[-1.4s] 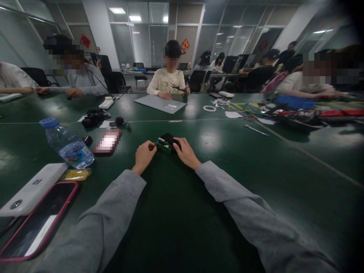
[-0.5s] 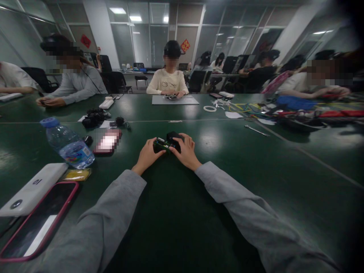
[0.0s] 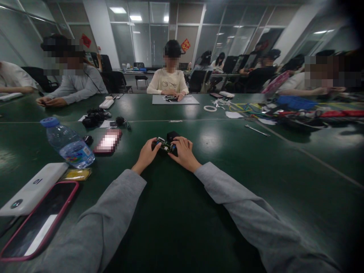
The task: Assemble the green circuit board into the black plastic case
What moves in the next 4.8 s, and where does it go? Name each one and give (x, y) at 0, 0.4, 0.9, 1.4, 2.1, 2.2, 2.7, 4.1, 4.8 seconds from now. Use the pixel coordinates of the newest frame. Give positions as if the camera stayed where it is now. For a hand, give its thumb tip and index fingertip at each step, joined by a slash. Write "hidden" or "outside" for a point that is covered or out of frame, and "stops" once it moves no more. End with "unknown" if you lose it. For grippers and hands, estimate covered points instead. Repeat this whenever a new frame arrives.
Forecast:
left hand: (160, 144)/(158, 139) (159, 143)/(159, 139) (160, 148)/(159, 142) (162, 150)/(158, 139) (164, 151)/(160, 139) (164, 151)/(160, 140) (162, 148)/(160, 139) stops
right hand: (171, 152)/(172, 144) (173, 152)/(168, 148) (173, 151)/(173, 142) (175, 151)/(172, 145) (177, 152)/(171, 146) (177, 152)/(171, 145) (171, 153)/(171, 142) (163, 157)/(169, 141) (164, 157)/(165, 144)

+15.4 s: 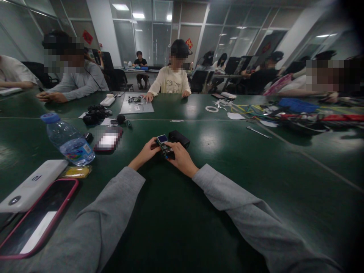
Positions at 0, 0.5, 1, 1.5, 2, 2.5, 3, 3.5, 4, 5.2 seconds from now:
black plastic case: (179, 138) (179, 138) (179, 138) (179, 138) (179, 138) (178, 138) (179, 141) (180, 141) (187, 136) (184, 137)
right hand: (169, 157)/(165, 144) (169, 157)/(164, 143) (169, 157)/(163, 142) (168, 158)/(162, 143) (164, 159)/(162, 144) (183, 147)/(179, 139) (188, 140)/(186, 138) (179, 145)/(185, 135) (194, 140)/(191, 138) (187, 139)/(189, 136)

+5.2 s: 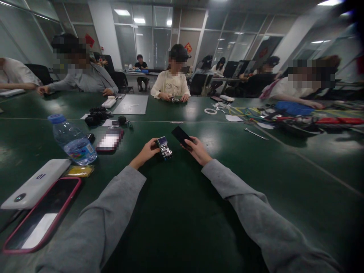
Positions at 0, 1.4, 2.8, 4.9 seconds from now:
black plastic case: (183, 138) (325, 179) stops
right hand: (186, 140)/(188, 137) (236, 162)/(239, 150) (174, 146)/(166, 149) unknown

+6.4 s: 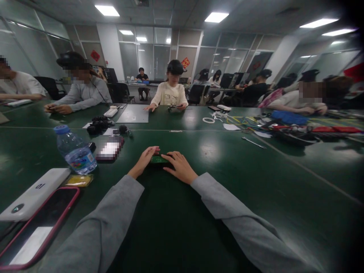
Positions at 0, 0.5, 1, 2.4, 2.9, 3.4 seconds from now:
green circuit board with small display: (159, 159) (160, 160) (160, 159) (163, 156) (163, 156) (167, 156)
black plastic case: (159, 162) (160, 163) (161, 162) (163, 159) (163, 159) (167, 158)
left hand: (155, 148)/(159, 147) (155, 147)/(160, 149) (157, 149)/(160, 150) (157, 150)/(161, 150) (157, 151)/(161, 151) (161, 154)/(161, 149)
right hand: (165, 168)/(162, 155) (167, 167)/(170, 159) (167, 166)/(170, 158) (169, 163)/(170, 149) (168, 164)/(169, 150) (172, 161)/(173, 152)

